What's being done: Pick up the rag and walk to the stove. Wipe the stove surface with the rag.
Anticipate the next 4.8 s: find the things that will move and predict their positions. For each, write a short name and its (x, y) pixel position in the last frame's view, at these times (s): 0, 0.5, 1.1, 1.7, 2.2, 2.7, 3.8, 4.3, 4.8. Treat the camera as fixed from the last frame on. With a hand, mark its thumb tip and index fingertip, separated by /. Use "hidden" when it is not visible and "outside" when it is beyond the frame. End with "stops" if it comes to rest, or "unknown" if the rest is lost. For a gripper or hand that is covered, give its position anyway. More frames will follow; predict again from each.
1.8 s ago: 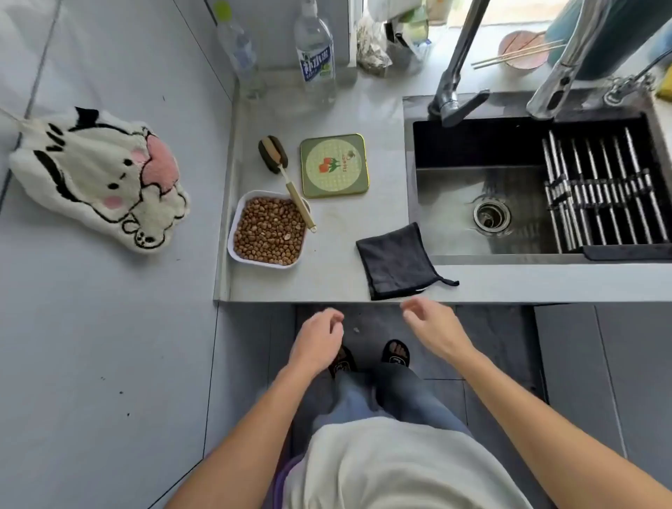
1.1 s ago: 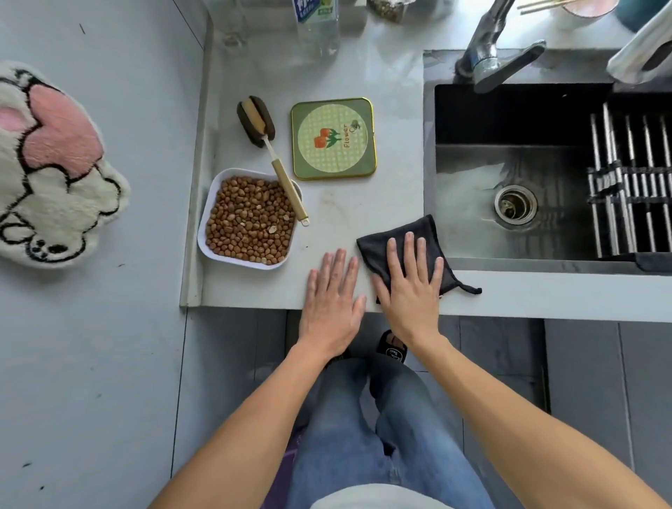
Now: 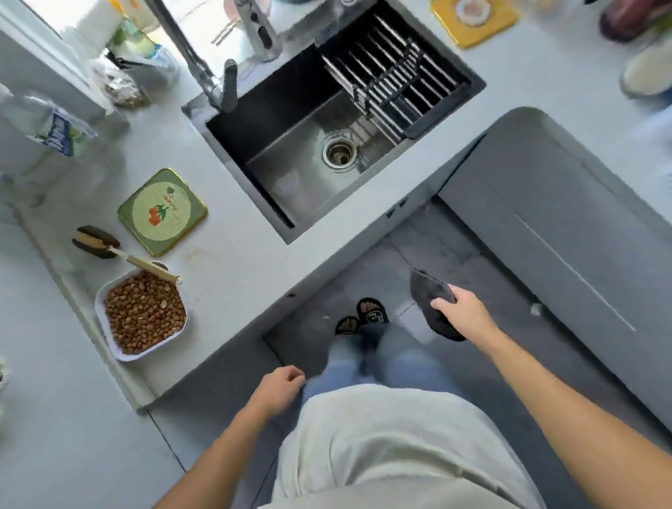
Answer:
black rag with hanging loop: (436, 304) (502, 508) outside outside outside outside outside outside outside
left hand: (300, 377)/(306, 380) (424, 341)/(421, 344) (545, 381)/(538, 390) outside outside outside outside outside outside
right hand: (436, 305)/(434, 305) (500, 505)/(494, 500) outside outside outside outside outside outside outside

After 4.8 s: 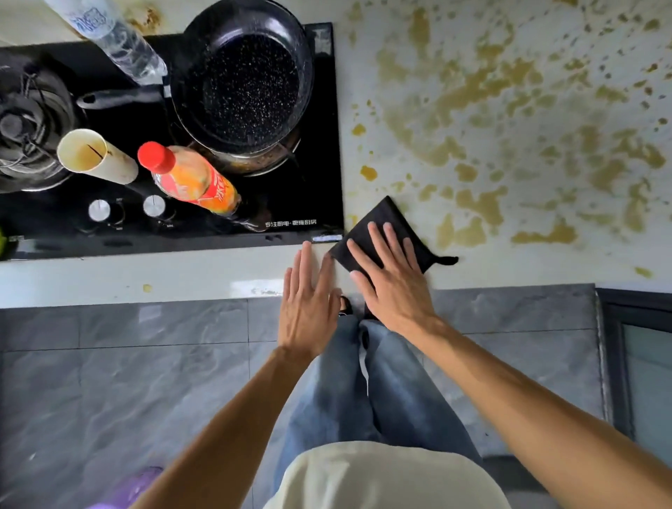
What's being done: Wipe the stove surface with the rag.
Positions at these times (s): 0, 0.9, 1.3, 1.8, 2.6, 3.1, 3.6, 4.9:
black rag with hanging loop: (384, 247) (384, 203) (427, 195) (477, 204) (427, 192) (390, 130) (391, 103) (475, 164)
left hand: (331, 289)/(324, 254) (333, 287)/(322, 254) (338, 289)/(322, 255) (341, 287)/(322, 257) (341, 287)/(323, 256) (340, 286)/(323, 253) (341, 287)/(323, 252) (415, 223)/(405, 192)
right hand: (355, 273)/(355, 243) (359, 220)/(363, 187) (399, 201)/(407, 170) (447, 208)/(457, 178) (402, 203)/(410, 171) (366, 142)/(368, 109) (365, 115)/(365, 82) (448, 172)/(461, 142)

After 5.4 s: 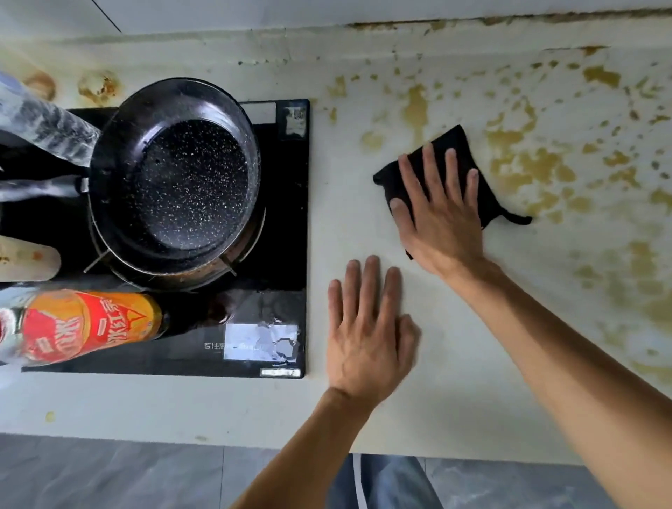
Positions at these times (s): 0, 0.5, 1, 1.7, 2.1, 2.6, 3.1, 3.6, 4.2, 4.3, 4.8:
black rag with hanging loop: (437, 189) (374, 143) (367, 108) (438, 121) (392, 97) (400, 97) (492, 177) (492, 266) (493, 272) (507, 249) (499, 281)
right hand: (400, 201)/(410, 157) (342, 163)/(347, 121) (333, 123)/(334, 87) (397, 130)/(409, 93) (361, 106)/(363, 70) (369, 102)/(368, 72) (461, 183)/(467, 146) (459, 266)/(477, 228) (480, 230)/(484, 219) (509, 215)/(509, 199) (496, 339)/(491, 323)

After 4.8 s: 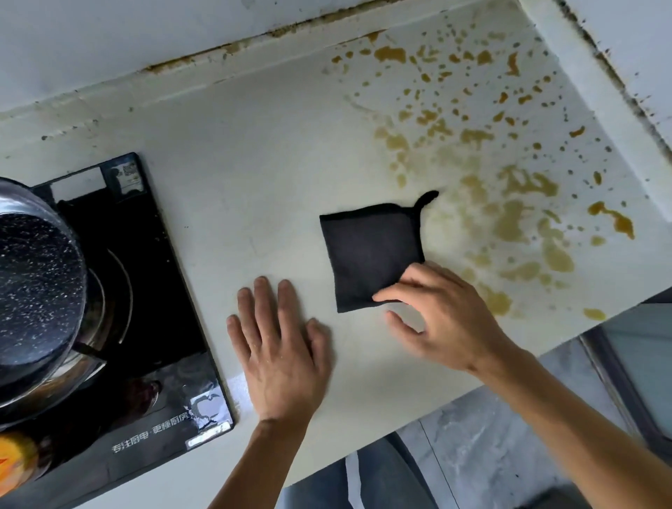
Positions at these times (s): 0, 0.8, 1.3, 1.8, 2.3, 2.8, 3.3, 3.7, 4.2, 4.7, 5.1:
black rag with hanging loop: (373, 255) (404, 313) (448, 326) (468, 324) (520, 311) (556, 301) (593, 276) (625, 241) (583, 246) (525, 246) (488, 255)
left hand: (305, 324)/(277, 286) (302, 325)/(276, 290) (301, 327)/(278, 291) (300, 328)/(278, 293) (450, 320)/(431, 280) stops
right hand: (390, 306)/(381, 295) (379, 325)/(382, 280) (418, 334)/(421, 290) (439, 336)/(438, 291) (494, 327)/(489, 284) (529, 317)/(522, 274) (566, 287)/(563, 244) (592, 246)/(599, 206) (553, 252)/(561, 212) (494, 257)/(499, 214) (459, 269)/(459, 226)

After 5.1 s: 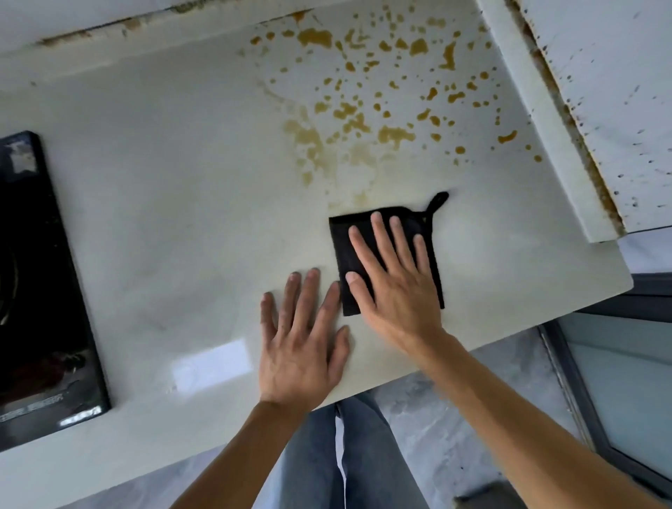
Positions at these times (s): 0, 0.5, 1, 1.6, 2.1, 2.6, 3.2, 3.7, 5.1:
black rag with hanging loop: (385, 261) (370, 237) (386, 228) (391, 216) (410, 238) (461, 240) (395, 216) (377, 252) (518, 161)
right hand: (355, 273)/(360, 228) (341, 249)/(340, 206) (366, 249)/(349, 210) (346, 210)/(356, 218) (439, 216)/(436, 230) (547, 188)/(534, 190) (345, 218)/(373, 242) (367, 210)/(395, 231) (481, 165)/(514, 130)

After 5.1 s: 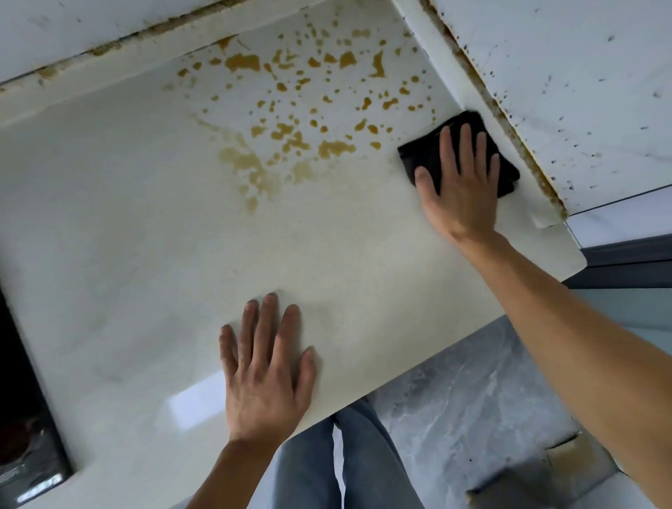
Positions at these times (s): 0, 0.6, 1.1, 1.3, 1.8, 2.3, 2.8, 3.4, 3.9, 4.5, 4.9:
black rag with hanging loop: (458, 160) (425, 136) (388, 181) (346, 202) (284, 193) (243, 187) (241, 166) (237, 161) (205, 133) (234, 79) (256, 102)
left hand: (302, 348)/(283, 311) (302, 350)/(283, 310) (303, 350)/(286, 311) (304, 348)/(286, 310) (304, 347)/(285, 309) (305, 348)/(284, 311) (308, 351)/(287, 311) (199, 246)/(176, 218) (207, 246)/(177, 216) stops
right hand: (423, 168)/(450, 130) (390, 135)/(422, 95) (362, 178)/(373, 140) (319, 208)/(324, 165) (256, 202)/(260, 158) (213, 199)/(214, 153) (212, 178)/(213, 133) (205, 179)/(200, 136) (170, 150)/(162, 114) (193, 93)/(193, 59) (216, 112)/(221, 75)

